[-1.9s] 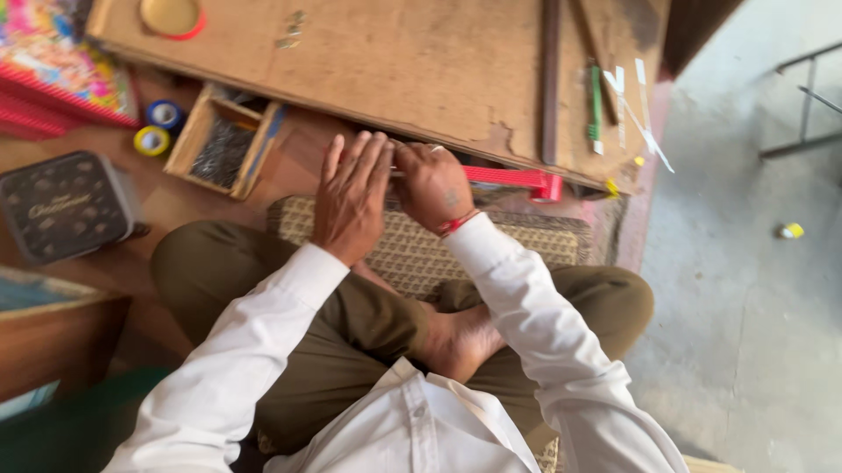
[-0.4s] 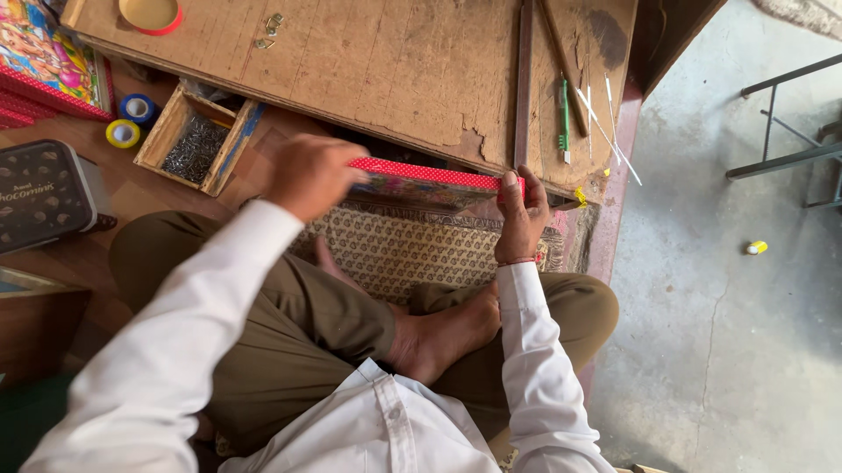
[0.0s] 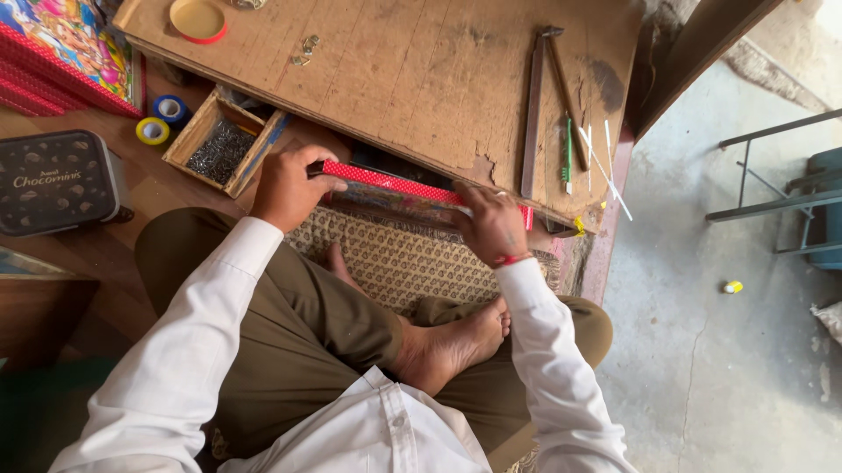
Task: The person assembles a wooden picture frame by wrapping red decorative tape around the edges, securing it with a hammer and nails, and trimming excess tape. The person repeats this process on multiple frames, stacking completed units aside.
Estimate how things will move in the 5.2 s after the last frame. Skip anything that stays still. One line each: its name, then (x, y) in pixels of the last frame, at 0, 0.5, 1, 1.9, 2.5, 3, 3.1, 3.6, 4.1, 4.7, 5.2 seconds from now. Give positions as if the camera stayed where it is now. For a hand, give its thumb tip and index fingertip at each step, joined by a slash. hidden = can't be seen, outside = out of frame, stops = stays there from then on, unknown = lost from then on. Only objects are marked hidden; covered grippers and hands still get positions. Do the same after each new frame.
deity picture frame with red taped edges: (401, 197) (434, 107) (424, 116) (425, 117) (424, 125) (426, 125) (427, 125) (425, 129) (425, 126) stops
red tape roll: (525, 217) (485, 237) (451, 222) (397, 214) (326, 186) hidden hidden hidden hidden hidden (355, 209)
left hand: (345, 182)/(332, 159) (368, 180)/(373, 181) (361, 143)/(368, 151) (403, 224)/(398, 216) (348, 191)/(339, 170) (357, 180)/(348, 174) (357, 178)/(349, 176) (355, 180)/(346, 179) (353, 182)/(344, 179) (355, 193)/(355, 195) (367, 193)/(367, 196)
right hand: (460, 207)/(464, 188) (496, 153)/(490, 151) (465, 190)/(454, 189) (463, 183)/(456, 182) (479, 212)/(480, 192) (466, 211)/(471, 205) (466, 209)/(471, 206) (468, 209)/(473, 206) (467, 206)/(471, 202) (387, 189)/(410, 189) (530, 216)/(549, 216)

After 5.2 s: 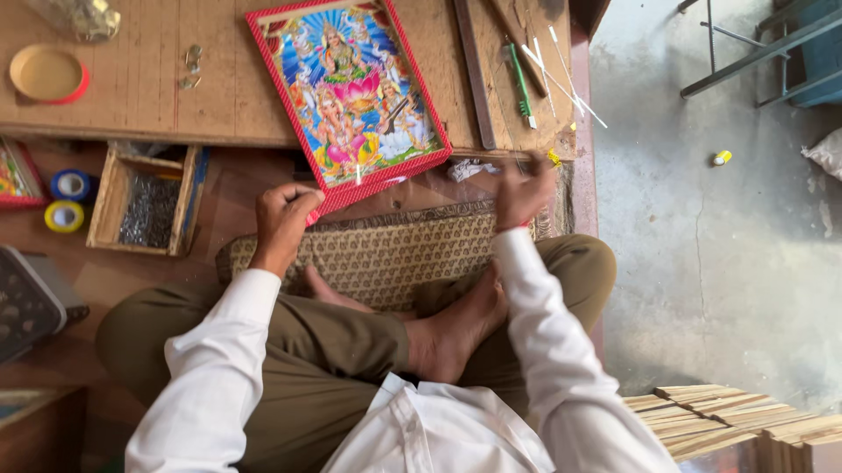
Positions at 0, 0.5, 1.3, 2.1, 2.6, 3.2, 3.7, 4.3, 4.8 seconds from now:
deity picture frame with red taped edges: (350, 99) (349, 90) (351, 89) (350, 88) (350, 88) (372, 93) (437, 94) (380, 104) (297, 131)
red tape roll: (313, 215) (313, 209) (318, 208) (257, 149) (194, 100) stops
thin metal cutting blade: hidden (525, 152) (352, 229) (497, 151) hidden hidden hidden hidden hidden
left hand: (320, 193)/(322, 195) (322, 187)/(325, 189) (327, 184)/(332, 187) (270, 150)/(229, 105) (276, 124)/(245, 110) (356, 161)/(360, 162) (408, 144)/(397, 132) (328, 157)/(323, 142) (302, 176)/(314, 171)
right hand: (497, 158)/(517, 152) (523, 123)/(523, 130) (370, 252)/(366, 194) (491, 147)/(512, 103) (421, 166)/(432, 145) (360, 216)/(382, 186) (479, 150)/(473, 143) (473, 163)/(474, 154) (403, 148)/(395, 125)

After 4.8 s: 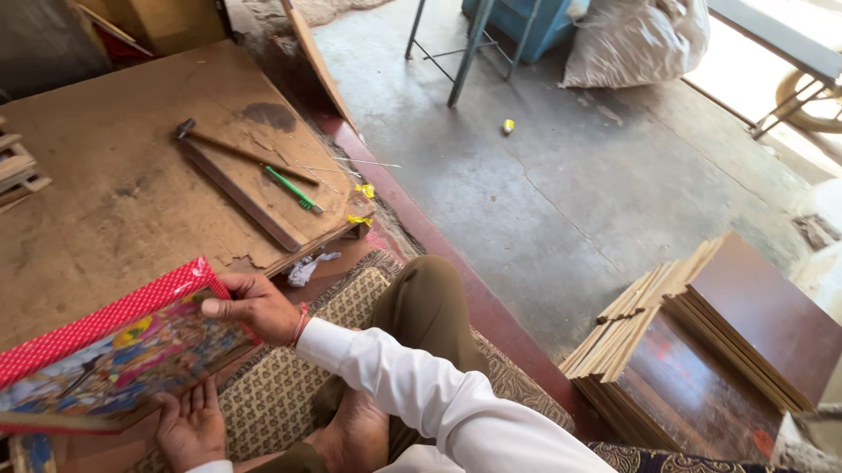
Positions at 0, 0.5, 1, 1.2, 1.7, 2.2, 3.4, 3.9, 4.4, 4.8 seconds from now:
deity picture frame with red taped edges: (112, 357) (142, 358) (177, 361) (179, 357) (177, 367) (188, 359) (142, 387) (160, 380) (132, 403) (130, 399)
left hand: (158, 384)/(173, 370) (181, 378)/(179, 369) (188, 363)/(154, 352) (193, 319)/(157, 312) (200, 306)/(178, 322) (194, 309)/(178, 318) (125, 365)/(113, 372) (116, 347)/(89, 341) (61, 405)/(69, 406) (56, 405)/(62, 408)
right hand: (209, 307)/(194, 294) (221, 303)/(207, 294) (242, 310)/(242, 311) (233, 311)/(226, 306) (218, 288)/(221, 294) (227, 289)/(230, 294) (182, 374)/(155, 365) (183, 372)/(147, 364) (155, 384)/(124, 376) (143, 378)/(126, 365)

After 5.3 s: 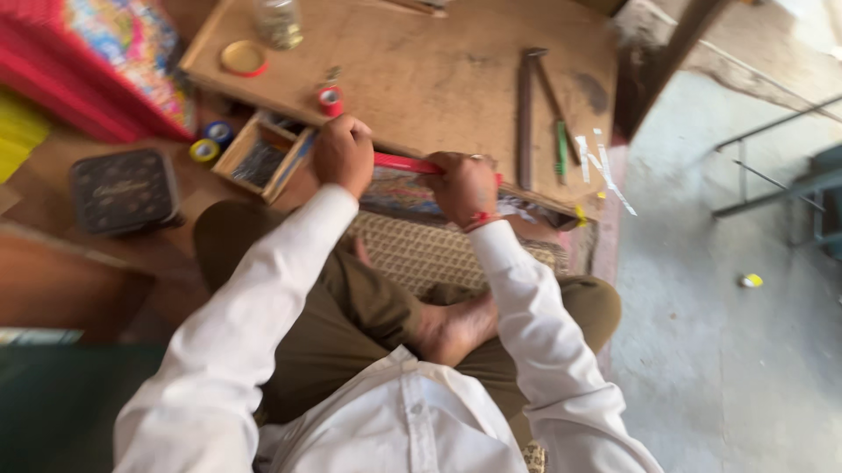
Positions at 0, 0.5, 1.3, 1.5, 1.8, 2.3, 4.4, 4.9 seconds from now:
deity picture frame with red taped edges: (401, 181) (434, 185) (354, 168) (345, 176) (348, 179) (309, 158) hidden hidden
left hand: (371, 135)/(368, 136) (407, 167)/(415, 158) (382, 129)/(384, 133) (380, 130)/(377, 130) (371, 148)/(375, 134) (386, 145)/(383, 111) unknown
right hand: (421, 178)/(427, 164) (477, 190)/(479, 173) (386, 156)/(390, 141) (376, 159)/(380, 143) (374, 152)/(377, 137) (384, 122)/(386, 96) (379, 245)/(379, 236) (384, 246)/(384, 238)

